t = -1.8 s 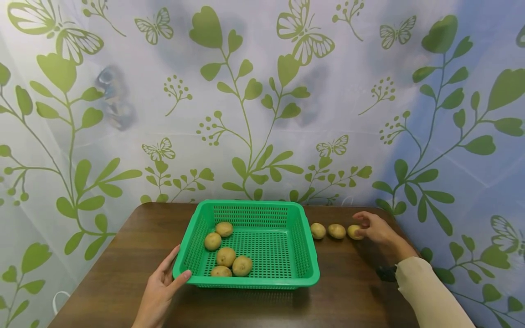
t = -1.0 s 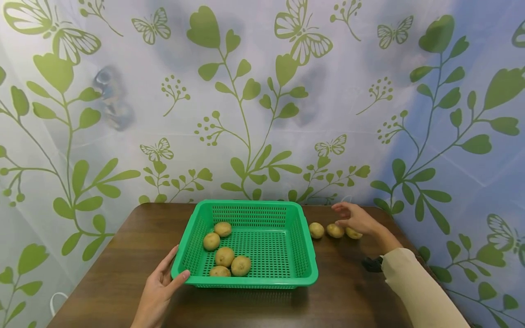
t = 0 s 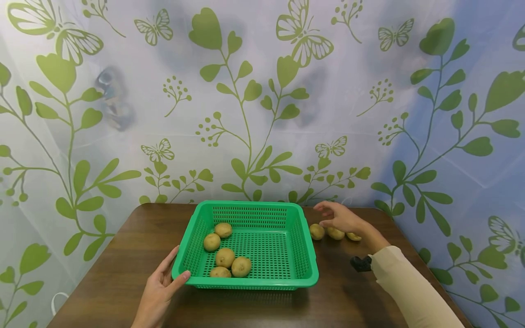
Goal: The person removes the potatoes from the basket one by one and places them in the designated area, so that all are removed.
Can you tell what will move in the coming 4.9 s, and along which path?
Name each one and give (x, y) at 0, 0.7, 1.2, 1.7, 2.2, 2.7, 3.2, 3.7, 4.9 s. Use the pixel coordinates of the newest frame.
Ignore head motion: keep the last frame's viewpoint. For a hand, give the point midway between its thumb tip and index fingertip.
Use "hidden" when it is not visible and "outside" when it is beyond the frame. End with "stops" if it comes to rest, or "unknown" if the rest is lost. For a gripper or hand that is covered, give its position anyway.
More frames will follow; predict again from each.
right hand: (320, 217) (313, 216) (306, 217) (297, 217) (282, 226) (259, 238) (246, 245) (238, 256) (246, 271)

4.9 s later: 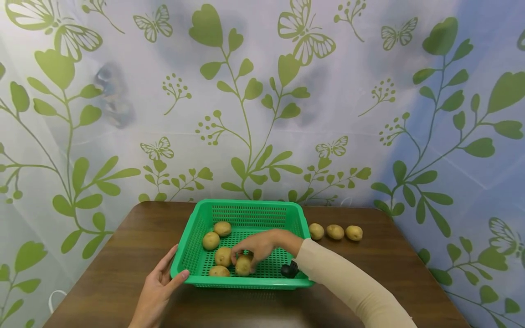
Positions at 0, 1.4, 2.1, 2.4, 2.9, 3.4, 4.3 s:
yellow potato: (244, 265) (262, 246) (277, 236) (284, 232) (293, 227) (301, 224) (315, 218)
right hand: (245, 270) (263, 251) (278, 241) (285, 238) (294, 232) (302, 229) (317, 220)

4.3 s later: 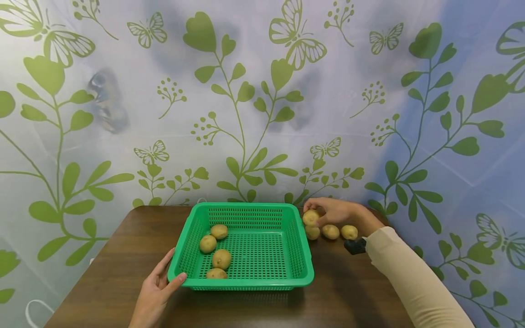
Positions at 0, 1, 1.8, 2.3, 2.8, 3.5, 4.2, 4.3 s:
yellow potato: (311, 218) (336, 215) (354, 218) (366, 223) (368, 235) stops
right hand: (312, 220) (337, 216) (356, 217) (369, 221) (371, 231) (371, 231) (376, 231) (376, 231)

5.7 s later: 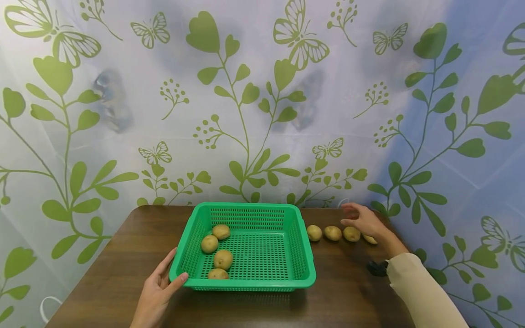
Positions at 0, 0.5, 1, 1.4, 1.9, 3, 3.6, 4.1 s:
right hand: (345, 214) (336, 211) (327, 209) (320, 208) (308, 207) (275, 210) (253, 216) (235, 226)

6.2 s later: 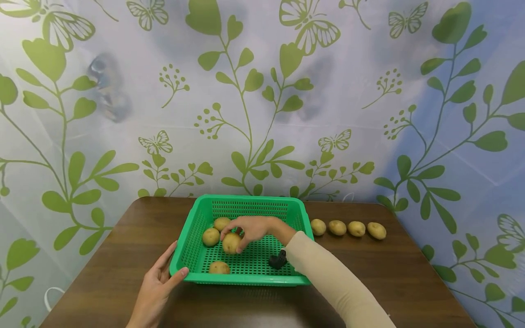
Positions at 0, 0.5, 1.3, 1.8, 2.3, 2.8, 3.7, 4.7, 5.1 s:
yellow potato: (232, 243) (230, 234) (240, 226) (253, 226) (265, 223) (279, 222) (306, 224) (328, 235) (330, 240)
right hand: (232, 248) (230, 238) (239, 229) (252, 230) (264, 226) (278, 226) (305, 226) (327, 235) (330, 242)

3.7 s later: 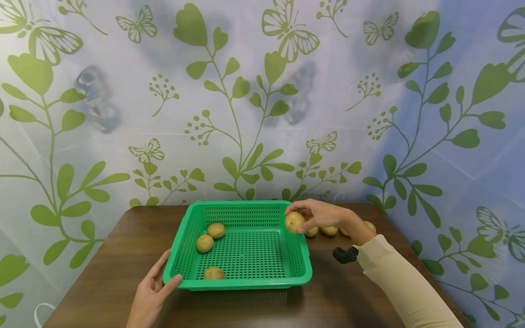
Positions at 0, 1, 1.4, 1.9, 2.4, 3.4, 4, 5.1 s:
yellow potato: (295, 222) (317, 233) (320, 238) (321, 248) stops
right hand: (294, 225) (316, 233) (320, 240) (322, 248) (320, 252) (323, 247) (324, 238) (298, 220)

